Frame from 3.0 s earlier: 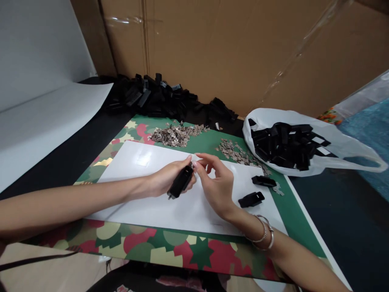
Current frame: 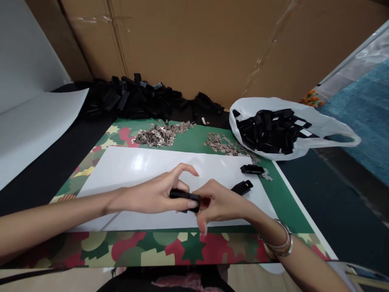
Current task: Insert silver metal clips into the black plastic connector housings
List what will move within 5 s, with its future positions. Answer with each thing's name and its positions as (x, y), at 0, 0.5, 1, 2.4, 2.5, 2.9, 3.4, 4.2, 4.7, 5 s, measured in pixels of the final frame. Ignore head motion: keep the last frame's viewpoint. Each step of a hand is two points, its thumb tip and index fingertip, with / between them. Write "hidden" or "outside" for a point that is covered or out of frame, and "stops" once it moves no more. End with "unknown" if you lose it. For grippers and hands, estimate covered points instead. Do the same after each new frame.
black plastic connector housing: (185, 200) (185, 203) (184, 200) (181, 197) (186, 193) (190, 195) (261, 130) hidden hidden hidden
black plastic connector housing: (242, 188) (242, 188) (242, 188) (242, 188) (242, 188) (242, 188) (242, 188) (242, 188) (227, 189) (186, 185)
left hand: (196, 202)/(198, 180) (196, 208)/(199, 195) (195, 201)/(197, 200) (196, 177)/(199, 198) (197, 180)/(198, 189) (197, 197)/(195, 190) (184, 150)/(184, 162) (168, 133)/(169, 145) (186, 158)/(178, 170) (197, 183)/(200, 189)
right hand: (190, 235)/(204, 219) (186, 238)/(217, 215) (186, 221)/(214, 210) (190, 213)/(200, 214) (194, 199)/(200, 200) (209, 183)/(205, 189) (270, 133)/(272, 143) (293, 116)/(293, 124) (229, 191)/(222, 183) (192, 187)/(191, 172)

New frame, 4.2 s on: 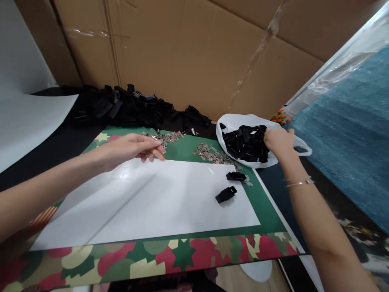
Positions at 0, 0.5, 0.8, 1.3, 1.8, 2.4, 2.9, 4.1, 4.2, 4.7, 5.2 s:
black plastic connector housing: (226, 195) (216, 195) (181, 190) (180, 188) (183, 185) (184, 185) (184, 187) (182, 187) (182, 187) (182, 184) (187, 184)
silver metal clip: hidden hidden hidden hidden hidden (210, 164) (197, 185) (198, 182) (199, 181) (197, 173) (193, 174)
left hand: (163, 144)/(163, 155) (180, 167)/(171, 178) (189, 190)/(191, 196) (186, 191)/(190, 191) (185, 190)/(190, 188) (186, 191)/(190, 190) (184, 183)/(192, 192) (184, 183)/(193, 184) (184, 183)/(192, 184) (183, 180)/(191, 183) (183, 184)/(194, 185)
right hand: (266, 132)/(267, 139) (217, 197)/(211, 190) (184, 194)/(183, 180) (205, 166)/(203, 151) (213, 161)/(212, 148) (210, 163)/(212, 164) (198, 186)/(198, 190) (204, 182)/(199, 179) (204, 181)/(200, 179) (201, 172)/(198, 176) (196, 175)/(193, 177)

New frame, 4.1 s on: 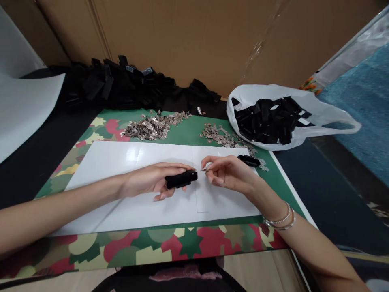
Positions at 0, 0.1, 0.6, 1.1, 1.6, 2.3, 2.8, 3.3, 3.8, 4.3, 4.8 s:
black plastic connector housing: (181, 178) (181, 178) (181, 175) (185, 178) (184, 179) (182, 180) (179, 182) (179, 183) (180, 192) (181, 196) (181, 196)
silver metal clip: (203, 170) (204, 169) (202, 159) (197, 160) (194, 164) (194, 174) (191, 181) hidden hidden hidden hidden
left hand: (186, 170)/(197, 171) (186, 170)/(197, 171) (185, 167)/(194, 170) (185, 173)/(198, 173) (185, 172)/(196, 175) (185, 170)/(195, 181) (193, 184)/(189, 191) (193, 185)/(189, 189) (194, 197)/(188, 200) (191, 200)/(185, 202) (191, 200)/(187, 202)
right hand: (210, 169)/(204, 166) (210, 168)/(205, 166) (207, 157)/(203, 162) (200, 161)/(197, 163) (198, 167)/(195, 169) (196, 182)/(188, 171) (191, 189)/(184, 174) (191, 189)/(185, 176) (189, 218)/(189, 173) (190, 222)/(187, 154) (192, 219)/(187, 152)

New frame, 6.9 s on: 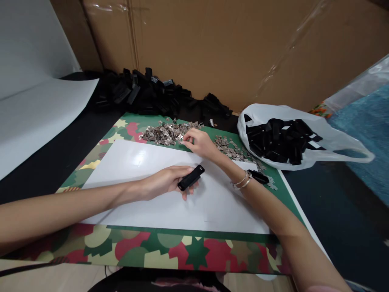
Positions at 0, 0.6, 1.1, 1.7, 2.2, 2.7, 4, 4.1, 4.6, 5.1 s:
black plastic connector housing: (191, 178) (194, 173) (196, 174) (195, 187) (196, 191) (196, 198) (197, 192) (199, 190) (201, 186) (203, 189)
silver metal clip: (182, 140) (213, 181) (206, 186) (215, 177) (216, 196) (211, 200) (214, 193) (216, 192) (217, 191) (220, 193)
silver metal clip: hidden hidden (206, 186) (208, 169) stops
left hand: (195, 167)/(200, 179) (198, 170)/(201, 171) (199, 183)/(199, 169) (185, 191)/(205, 178) (184, 194)/(202, 183) (184, 198)/(203, 188) (190, 196)/(203, 184) (191, 197)/(203, 183) (195, 193)/(204, 179) (197, 202)/(203, 182)
right hand: (185, 142)/(185, 144) (217, 180)/(216, 178) (211, 189)/(208, 185) (215, 182)/(215, 175) (213, 203)/(216, 182) (214, 210)/(209, 188) (207, 202)/(204, 190) (209, 199)/(205, 188) (211, 197)/(208, 186) (206, 207)/(210, 189)

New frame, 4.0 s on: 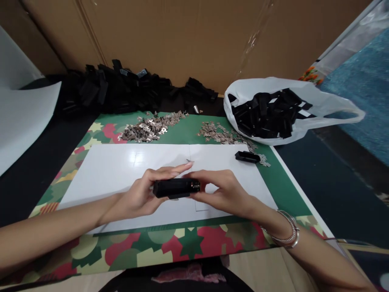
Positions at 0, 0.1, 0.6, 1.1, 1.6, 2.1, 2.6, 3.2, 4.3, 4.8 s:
black plastic connector housing: (176, 188) (179, 185) (180, 181) (183, 184) (180, 191) (180, 191) (181, 194) stops
left hand: (172, 193)/(177, 180) (173, 194)/(179, 179) (175, 189)/(182, 173) (178, 198)/(181, 177) (194, 189)/(192, 194) (196, 193)/(189, 198) (197, 196)/(187, 204) (196, 199)/(186, 211) (198, 197)/(188, 207) (196, 196)/(192, 203)
right hand: (189, 197)/(185, 185) (191, 193)/(186, 183) (193, 190)/(189, 179) (187, 202)/(191, 182) (181, 209)/(186, 190) (179, 213)/(188, 195) (179, 220)/(194, 200) (181, 216)/(194, 203) (190, 212)/(183, 160) (193, 216)/(186, 151)

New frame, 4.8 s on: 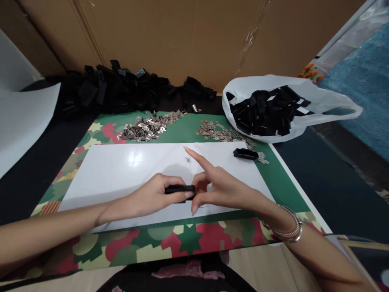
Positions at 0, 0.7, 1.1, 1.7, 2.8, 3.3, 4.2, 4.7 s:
black plastic connector housing: (180, 192) (181, 195) (180, 194) (178, 191) (180, 184) (228, 135) (275, 91) hidden
left hand: (193, 193)/(190, 201) (188, 199)/(191, 202) (185, 197)/(187, 198) (183, 192)/(186, 193) (177, 183)/(185, 169) (180, 178)/(177, 153) (176, 180)/(180, 163) (177, 179)/(180, 161)
right hand: (191, 213)/(184, 149) (182, 216)/(181, 156) (179, 209)/(185, 157) (184, 208)/(188, 151) (184, 201)/(194, 144) (228, 144)/(232, 128) (274, 93)/(276, 87) (182, 164)/(190, 161)

